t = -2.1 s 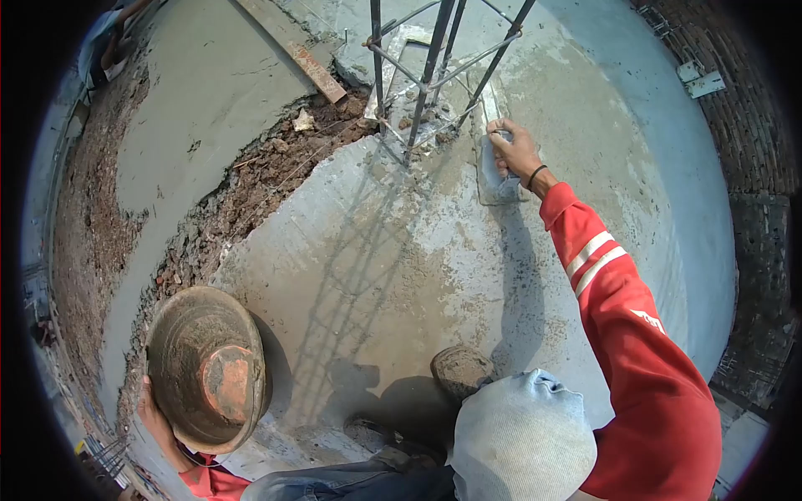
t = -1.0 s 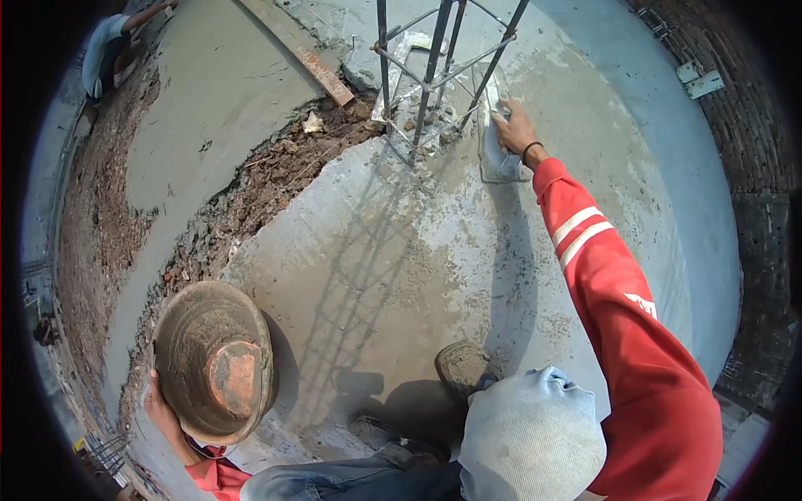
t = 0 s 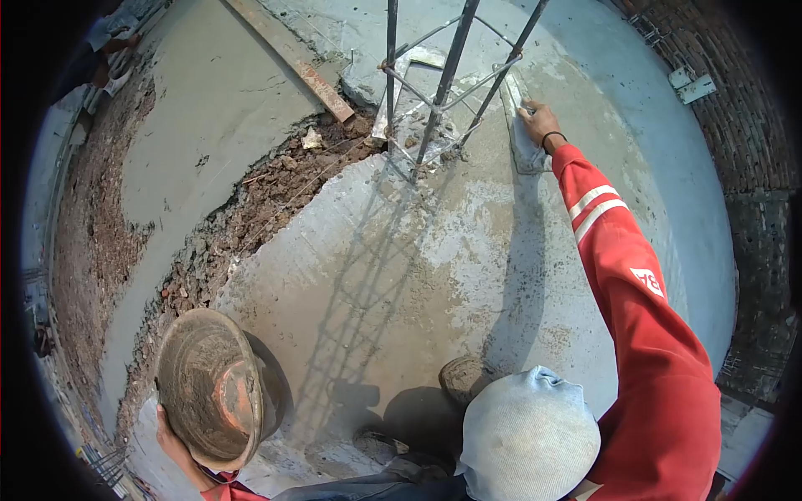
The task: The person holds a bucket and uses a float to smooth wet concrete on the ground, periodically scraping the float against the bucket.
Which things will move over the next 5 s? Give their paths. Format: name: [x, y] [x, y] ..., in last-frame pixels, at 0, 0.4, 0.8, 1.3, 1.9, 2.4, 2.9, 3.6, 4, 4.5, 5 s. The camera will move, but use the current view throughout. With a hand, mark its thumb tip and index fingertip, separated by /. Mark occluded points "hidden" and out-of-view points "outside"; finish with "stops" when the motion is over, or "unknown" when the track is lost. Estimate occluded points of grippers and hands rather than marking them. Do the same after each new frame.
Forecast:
cement-stained bucket: [213, 390] [212, 386] [218, 378] [221, 399] [226, 403] [232, 386] [236, 391] [231, 382] [228, 384] stops
metal concrete float: [521, 121] [545, 172] [499, 175] [547, 188] [543, 204] [519, 213] [519, 222] [512, 176] [521, 158] [513, 153] [547, 167]
left hand: [156, 402]/[164, 400] [153, 391]/[170, 395] [147, 375]/[165, 376] [172, 424]/[184, 416] [172, 427]/[193, 437] [160, 391]/[174, 415] [164, 397]/[177, 422] [154, 383]/[167, 410] stops
right hand: [518, 104]/[523, 97] [548, 166]/[549, 149] [505, 159]/[505, 140] [548, 179]/[552, 164] [543, 196]/[545, 176] [523, 205]/[527, 185] [523, 214]/[525, 193] [519, 161]/[522, 151] [518, 146]/[520, 138] [515, 142]/[518, 134] [551, 160]/[552, 153]

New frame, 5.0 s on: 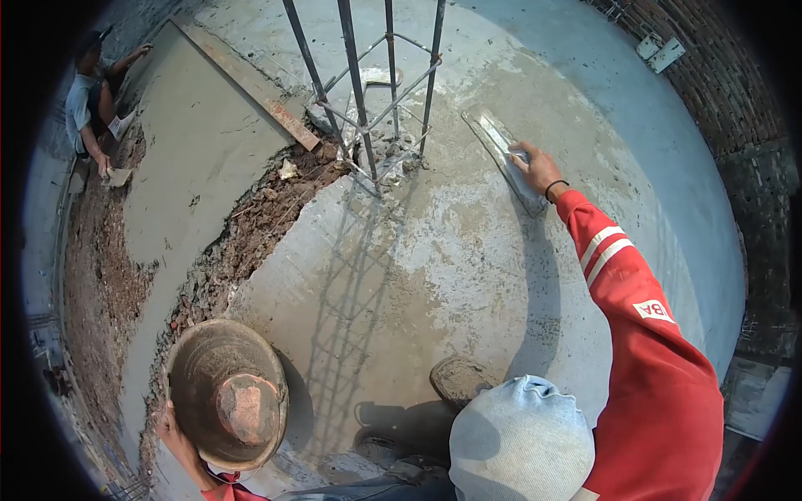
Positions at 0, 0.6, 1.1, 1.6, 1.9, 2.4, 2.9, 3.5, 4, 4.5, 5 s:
cement-stained bucket: [227, 395] [229, 398] [231, 398] [233, 399] [235, 397] [234, 397] [240, 390] [241, 388] [244, 385] [244, 388] [244, 392]
metal concrete float: [509, 160] [495, 195] [507, 204] [508, 226] [495, 232] [488, 207] [487, 187] [481, 205] [461, 220] [462, 233] [455, 232]
left hand: [165, 399]/[179, 419] [168, 407]/[182, 429] [164, 401]/[180, 424] [168, 407]/[184, 427] [168, 400]/[181, 424] [167, 400]/[183, 424] [168, 386]/[180, 411] [170, 381]/[182, 406] [174, 376]/[181, 404] [172, 381]/[182, 410] [175, 382]/[183, 411]
right hand: [511, 153]/[513, 146] [500, 187]/[501, 176] [511, 203]/[513, 190] [510, 220]/[512, 208] [500, 226]/[501, 212] [493, 206]/[498, 193] [487, 181]/[491, 170] [484, 200]/[487, 188] [472, 230]/[472, 210] [473, 240]/[477, 222] [466, 233]/[467, 221]

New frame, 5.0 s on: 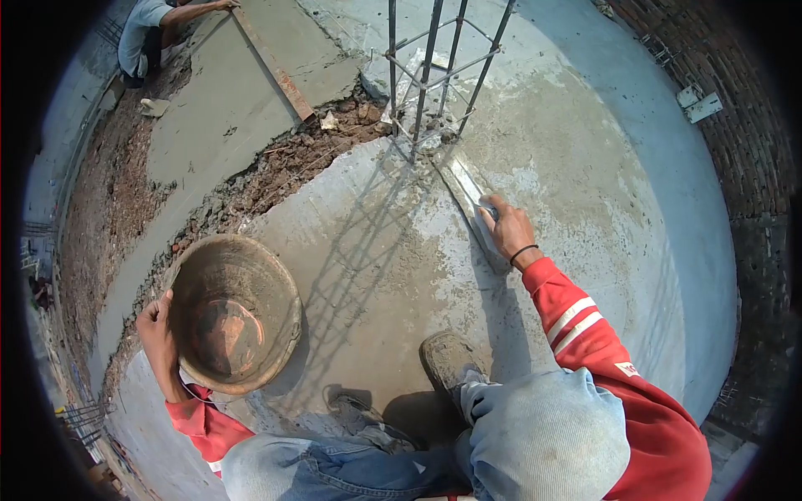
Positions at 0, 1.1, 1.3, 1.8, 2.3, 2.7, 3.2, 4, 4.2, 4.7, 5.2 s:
cement-stained bucket: [234, 314] [217, 329] [217, 330] [215, 333] [218, 334] [215, 337] [218, 324] [227, 316] [226, 321] [224, 327] [216, 340]
metal concrete float: [476, 209] [488, 223] [504, 224] [502, 227] [528, 230] [540, 200] [530, 167] [507, 202] [509, 247] [543, 226] [319, 293]
left hand: [167, 287]/[165, 319] [149, 325]/[162, 347] [154, 329]/[167, 348] [150, 333]/[166, 352] [156, 339]/[166, 363] [155, 348]/[169, 371] [153, 317]/[165, 344] [158, 293]/[158, 326] [157, 309]/[160, 339] [158, 311]/[164, 342] [162, 317]/[171, 339]
right hand: [486, 211]/[489, 202] [495, 224]/[499, 214] [511, 222]/[515, 213] [508, 225]/[512, 215] [530, 224]/[534, 217] [546, 194]/[551, 189] [536, 160]/[541, 155] [514, 201]/[517, 192] [517, 248]/[523, 233] [528, 254]/[545, 248] [350, 325]/[347, 301]

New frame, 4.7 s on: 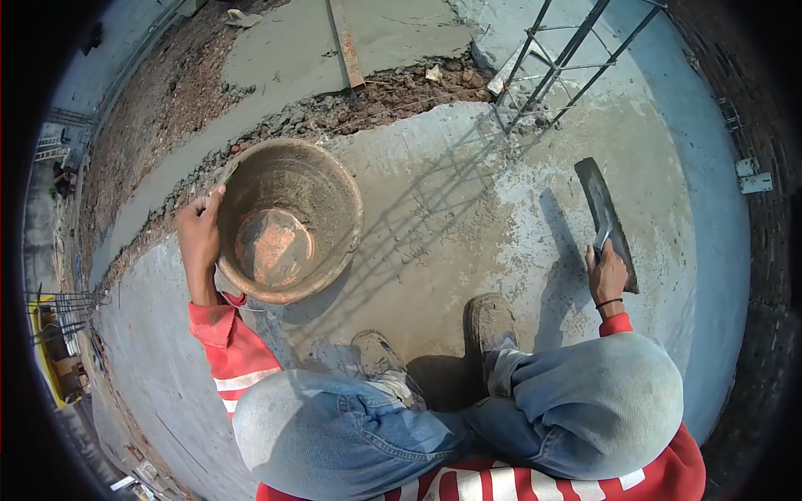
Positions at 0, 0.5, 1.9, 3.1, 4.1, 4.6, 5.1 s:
metal concrete float: [608, 224] [416, 208] [345, 189] [548, 241] [493, 211] [497, 233] [510, 212]
left hand: [219, 184]/[211, 220] [224, 190]/[221, 218] [288, 157]/[270, 170] [268, 154]/[246, 182] [229, 167]/[226, 196] [219, 183]/[219, 206] [220, 180]/[221, 204]
right hand: [589, 245]/[603, 245] [437, 248]/[443, 223] [347, 237]/[340, 225] [547, 271]/[551, 257] [500, 215]/[505, 199] [507, 238]/[504, 220] [518, 215]/[516, 203]

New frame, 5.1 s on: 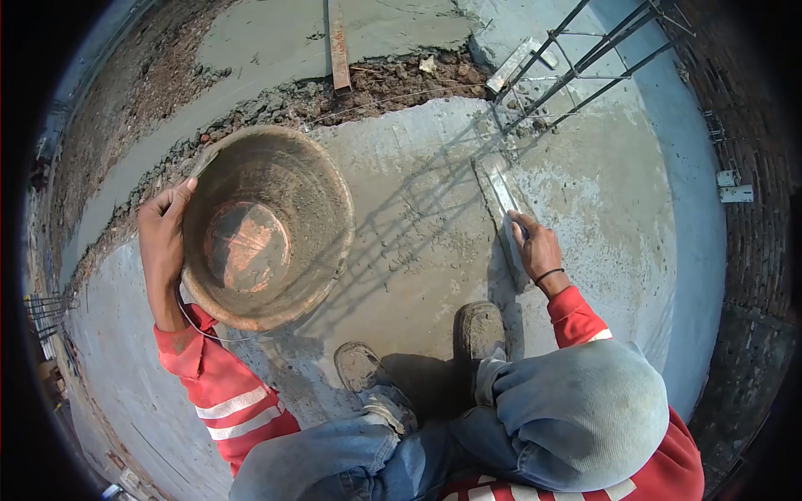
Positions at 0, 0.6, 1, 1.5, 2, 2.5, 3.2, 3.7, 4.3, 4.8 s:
metal concrete float: [508, 219] [503, 220] [504, 202] [486, 214] [492, 217] [474, 211] [447, 215] [440, 176] [461, 150] [486, 210]
left hand: [188, 179]/[188, 207] [183, 182]/[182, 213] [192, 176]/[190, 208] [195, 168]/[192, 202] [193, 180]/[190, 210] [196, 172]/[194, 207] [186, 176]/[186, 208] [189, 161]/[197, 182] [188, 148]/[193, 174] [181, 197]/[190, 215]
right hand: [516, 223]/[513, 210] [507, 218]/[505, 205] [511, 205]/[511, 194] [499, 212]/[494, 200] [500, 216]/[496, 205] [483, 211]/[479, 198] [456, 224]/[454, 210] [447, 177]/[450, 168] [467, 146]/[475, 136] [493, 217]/[497, 206]

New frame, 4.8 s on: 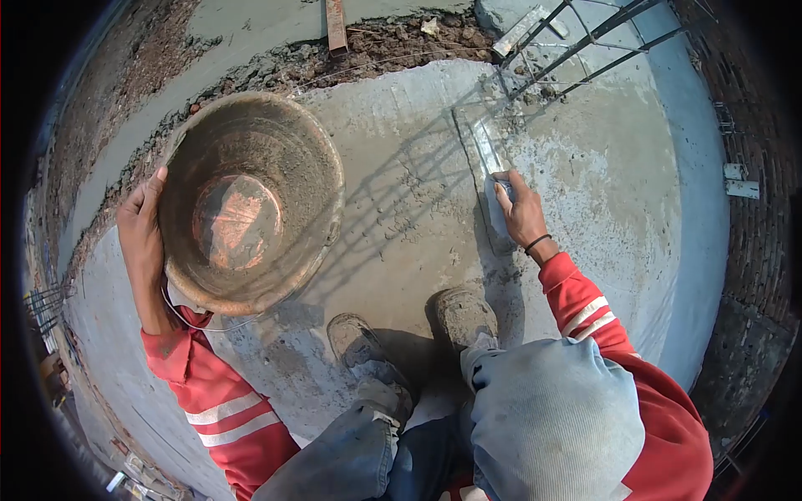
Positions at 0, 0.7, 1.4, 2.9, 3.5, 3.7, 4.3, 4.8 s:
cement-stained bucket: [251, 203] [241, 247] [276, 264] [257, 203] [251, 207] stops
metal concrete float: [490, 177] [351, 268] [342, 218] [449, 227] [415, 202] [422, 245] [433, 230] [419, 206]
left hand: [160, 168]/[171, 186] [172, 231]/[178, 240] [246, 192]/[228, 192] [176, 150]/[164, 197] [170, 160]/[171, 199] [173, 159]/[172, 196] [163, 171]/[167, 203] [163, 169]/[166, 205]
right hand: [496, 184]/[501, 173] [381, 259]/[370, 223] [356, 204]/[348, 182] [462, 235]/[455, 213] [426, 209]/[425, 181] [432, 247]/[425, 221] [446, 235]/[443, 211] [432, 212]/[431, 187]

